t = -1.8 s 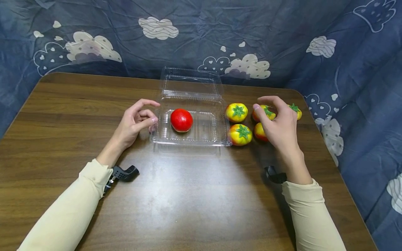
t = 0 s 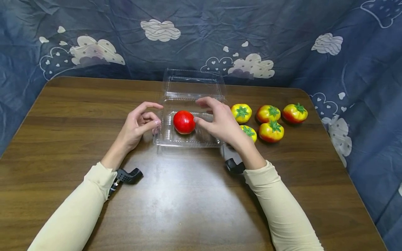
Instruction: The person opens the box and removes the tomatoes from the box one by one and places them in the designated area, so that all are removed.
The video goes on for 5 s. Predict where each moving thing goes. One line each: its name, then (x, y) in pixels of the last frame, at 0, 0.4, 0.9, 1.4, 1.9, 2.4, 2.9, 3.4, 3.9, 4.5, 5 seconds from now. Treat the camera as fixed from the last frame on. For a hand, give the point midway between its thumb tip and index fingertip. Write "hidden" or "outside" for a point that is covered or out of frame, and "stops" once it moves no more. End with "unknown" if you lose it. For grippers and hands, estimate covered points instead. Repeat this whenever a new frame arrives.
red and yellow tomato: (184, 123) (184, 123) (183, 123) (189, 118) (190, 116) (190, 115) (191, 113) (194, 115) (198, 114) (204, 110) (242, 109)
right hand: (202, 111) (193, 120) (188, 122) (194, 116) (193, 115) (191, 114) (193, 113) (193, 114) (197, 114) (204, 109) (242, 107)

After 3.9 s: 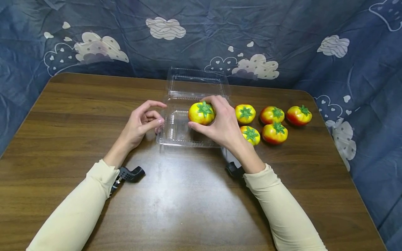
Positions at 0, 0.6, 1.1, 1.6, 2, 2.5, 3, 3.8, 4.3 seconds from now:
red and yellow tomato: (202, 114) (208, 110) (246, 109) (277, 114) (304, 114) (308, 123) (302, 131) (302, 140) (306, 140)
right hand: (201, 113) (208, 109) (246, 107) (277, 109) (304, 108) (306, 118) (301, 128) (300, 127) (302, 118)

